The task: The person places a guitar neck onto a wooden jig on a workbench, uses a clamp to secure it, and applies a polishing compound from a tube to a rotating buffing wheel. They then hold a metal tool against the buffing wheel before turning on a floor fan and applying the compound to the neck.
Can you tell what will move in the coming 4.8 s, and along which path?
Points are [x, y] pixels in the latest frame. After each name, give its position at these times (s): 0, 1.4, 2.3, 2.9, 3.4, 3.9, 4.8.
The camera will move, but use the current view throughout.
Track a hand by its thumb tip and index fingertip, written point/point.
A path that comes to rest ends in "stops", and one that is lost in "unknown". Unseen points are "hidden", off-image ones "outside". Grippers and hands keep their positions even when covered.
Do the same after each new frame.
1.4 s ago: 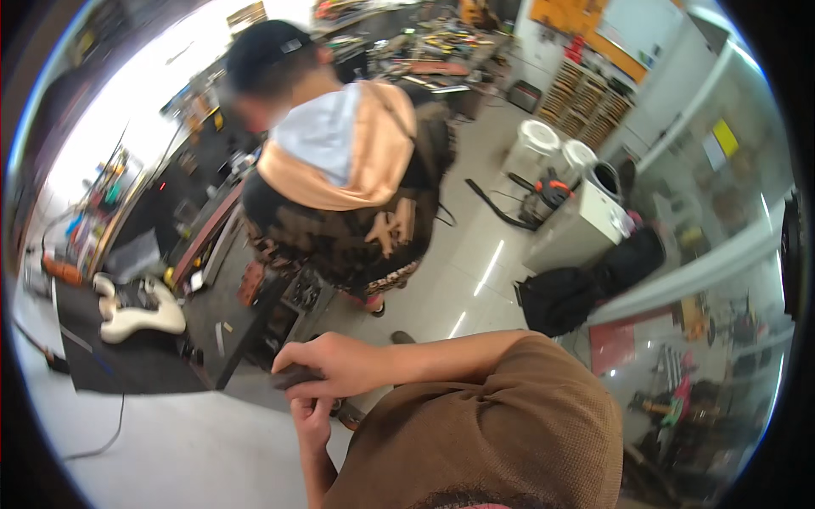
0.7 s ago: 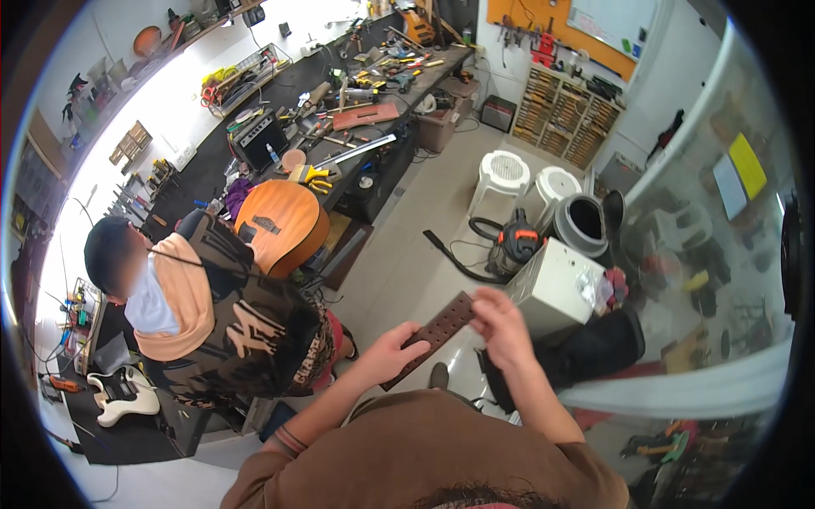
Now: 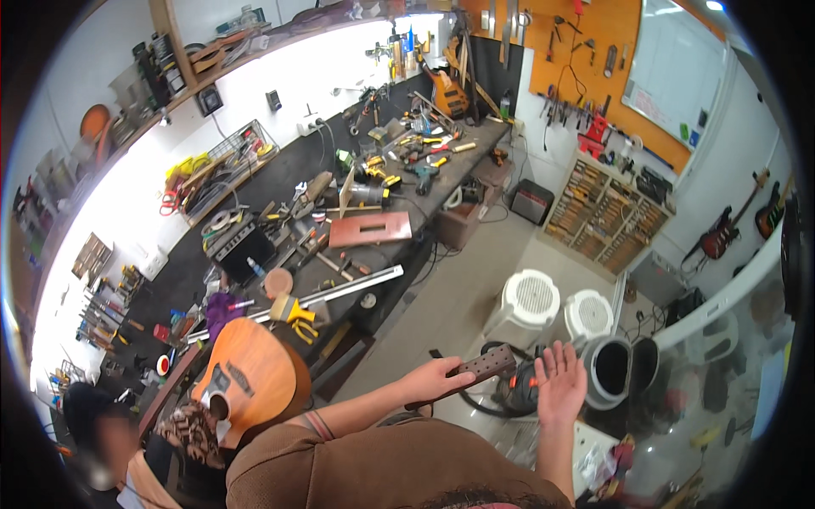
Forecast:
dark wooden block with holes: [463, 375] [484, 135] [505, 127] [485, 123] [465, 109] [459, 121] [460, 126]
left hand: [471, 378]/[463, 373] [484, 142]/[479, 136] [513, 133]/[500, 133] [484, 132]/[476, 131] [460, 121]/[455, 110] [455, 133]/[453, 122] [472, 126]/[463, 127]
right hand: [582, 360]/[564, 342] [504, 141]/[499, 138] [507, 116]/[503, 119] [488, 109]/[483, 110] [480, 107]/[471, 104] [468, 115]/[458, 120] [431, 115]/[428, 111]

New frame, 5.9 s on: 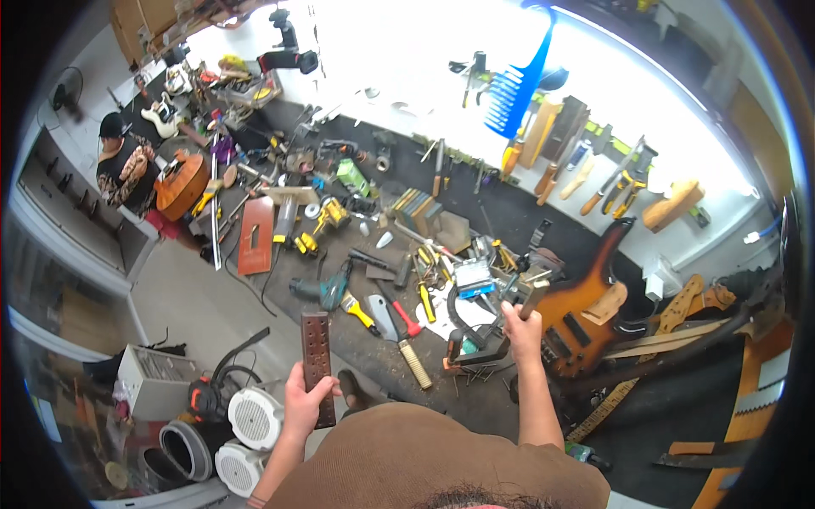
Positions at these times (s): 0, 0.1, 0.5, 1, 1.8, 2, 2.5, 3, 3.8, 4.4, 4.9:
dark wooden block with holes: [318, 368] [315, 366] [308, 362] [304, 359] [309, 364] [307, 367] [306, 367] [263, 391] [216, 429] [231, 431] [229, 425]
long steel bar clamp: [513, 327] [521, 301] [519, 250] [515, 261] [516, 263] [513, 262] [502, 270] [466, 290] hidden hidden hidden
left hand: [329, 376]/[323, 367] [327, 377]/[321, 367] [319, 373]/[313, 363] [319, 368]/[316, 359] [318, 369]/[314, 362] [317, 370]/[314, 364] [313, 371]/[310, 365] [270, 392]/[269, 387] [218, 430]/[219, 426] [232, 432]/[233, 429] [231, 426]/[232, 423]
right hand: [505, 301]/[513, 320] [507, 283]/[512, 304] [509, 230]/[507, 245] [509, 236]/[510, 247] [512, 241]/[512, 248] [509, 247]/[510, 251] [491, 298]/[499, 286] [344, 362]/[341, 358] [262, 414]/[263, 412] [272, 429]/[274, 427] [271, 425]/[274, 423]

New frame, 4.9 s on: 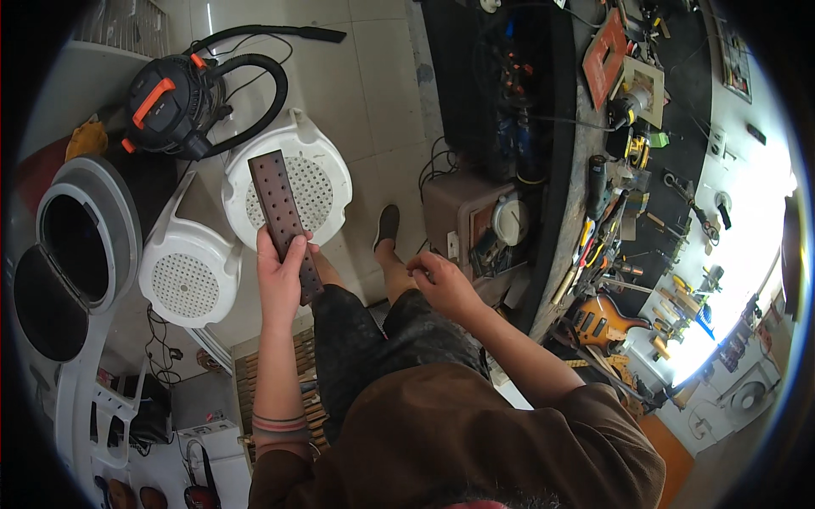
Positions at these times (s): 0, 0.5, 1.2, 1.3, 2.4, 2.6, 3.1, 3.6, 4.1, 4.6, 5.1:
dark wooden block with holes: [285, 227] [298, 232] [297, 250] [295, 249] [336, 213] [341, 213] [347, 226] [343, 273] [363, 270] [302, 418] [276, 505]
black and orange trigger clamp: hidden hidden hidden hidden [510, 59] [515, 59] [436, 81] [421, 162] [429, 170] [451, 271] [419, 325]
left hand: [299, 236]/[294, 222] [312, 242]/[305, 228] [304, 251]/[301, 248] [304, 250]/[300, 246] [361, 227]/[332, 209] [369, 228]/[343, 215] [373, 234]/[357, 219] [375, 276]/[351, 261] [385, 269]/[365, 257] [302, 419]/[270, 392] outside/[237, 506]
right hand: [418, 273]/[416, 268] [412, 282]/[409, 276] [417, 236]/[416, 229] [424, 210]/[422, 200] [517, 45]/[526, 57] [527, 50]/[532, 62] [443, 66]/[443, 73] [416, 145]/[423, 146] [426, 159]/[432, 159] [427, 290]/[442, 272] [435, 352]/[421, 324]

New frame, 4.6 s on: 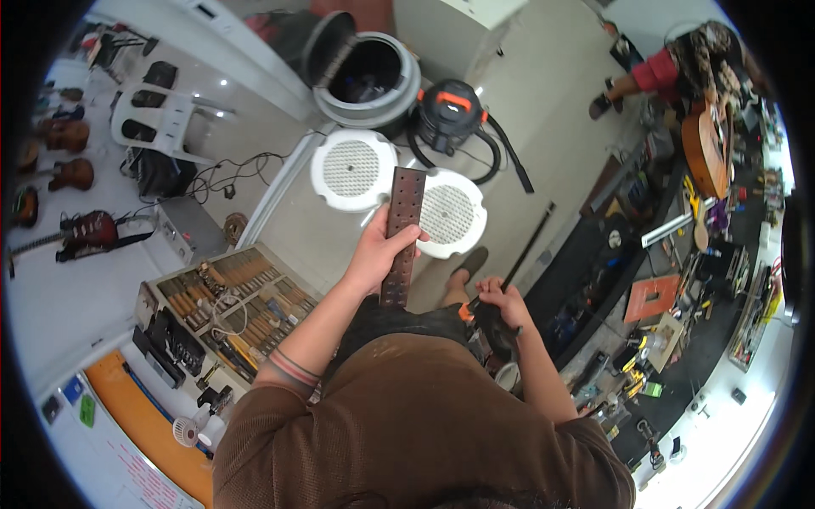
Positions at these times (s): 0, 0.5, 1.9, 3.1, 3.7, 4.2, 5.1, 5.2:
dark wooden block with holes: [401, 237] [304, 231] [133, 167] [130, 55] [165, 8] outside outside outside
black and orange trigger clamp: [502, 299] [466, 301] [145, 133] [131, 19] outside outside outside outside
left hand: [417, 229]/[414, 211] [279, 213]/[303, 189] [140, 160]/[140, 147] [131, 49]/[134, 44] outside outside outside unknown
right hand: [482, 297]/[497, 296] [457, 323]/[456, 315] [130, 165]/[143, 168] [124, 16]/[126, 32] outside outside outside outside

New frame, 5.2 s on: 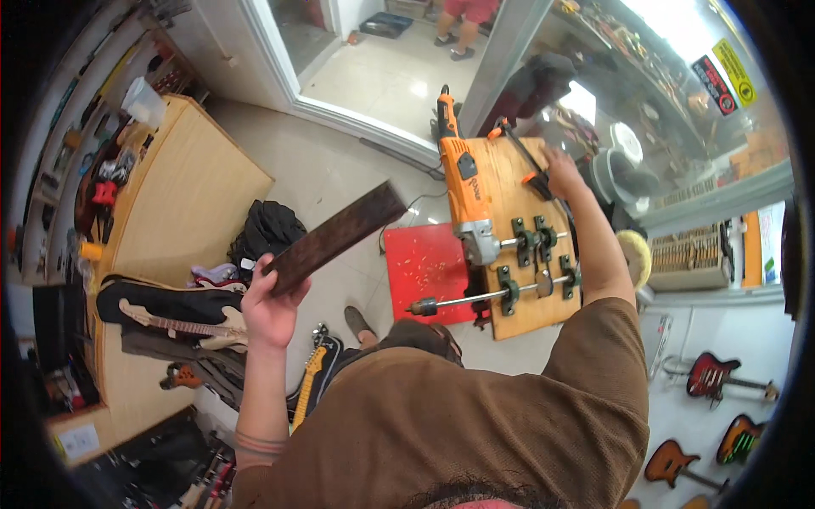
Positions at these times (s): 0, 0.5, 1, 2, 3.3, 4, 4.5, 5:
dark wooden block with holes: [334, 238] [476, 170] [538, 184] [512, 157] [504, 162] stops
black and orange trigger clamp: [537, 173] [542, 172] [542, 172] [542, 172] [544, 194] [525, 207] [525, 205] [518, 208]
left hand: [269, 275]/[268, 256] [427, 192]/[422, 169] [429, 139]/[425, 143] [437, 152]/[447, 157] [441, 194]/[460, 181] [425, 188]/[431, 192] [435, 191]/[444, 197] [413, 175]/[421, 180]
right hand: [556, 174]/[543, 148] [528, 185]/[511, 184] [570, 193]/[564, 194] [511, 183]/[516, 192] [539, 178]/[548, 178] [521, 197]/[523, 174] stops

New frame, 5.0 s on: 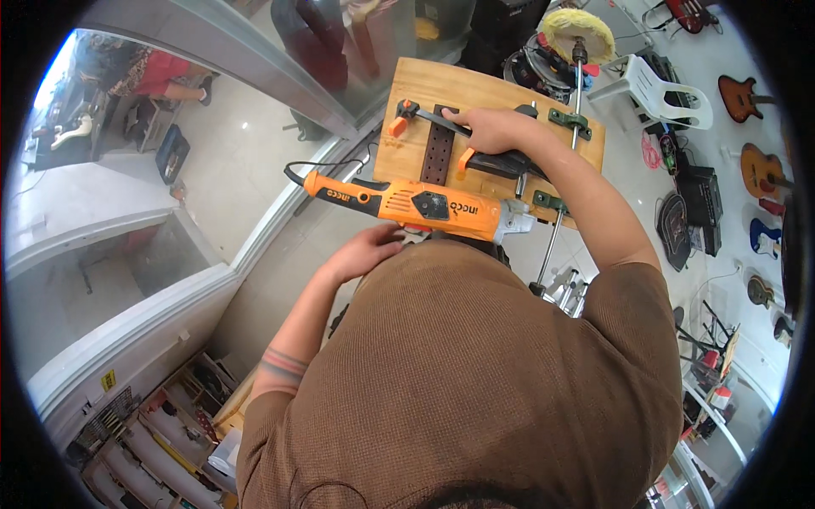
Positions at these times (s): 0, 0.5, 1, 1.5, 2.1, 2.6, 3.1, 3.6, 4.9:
black and orange trigger clamp: [481, 139] [483, 133] [485, 135] [507, 128] [336, 66] [350, 88] [296, 95] [501, 274] [665, 324]
left hand: [400, 244]/[403, 229] [429, 122]/[446, 90] [430, 123]/[442, 113] [444, 120]/[446, 110] [373, 97]/[376, 93] [367, 117]/[362, 117] [311, 105]/[317, 97] [457, 229]/[487, 228] [684, 278]/[680, 272]
right hand: [473, 138]/[444, 111] [479, 135]/[452, 112] [476, 134]/[462, 125] [439, 155]/[453, 146] [427, 157]/[454, 142] [434, 162]/[448, 148] [436, 183]/[453, 167] [490, 311]/[467, 287] [671, 358]/[665, 339]

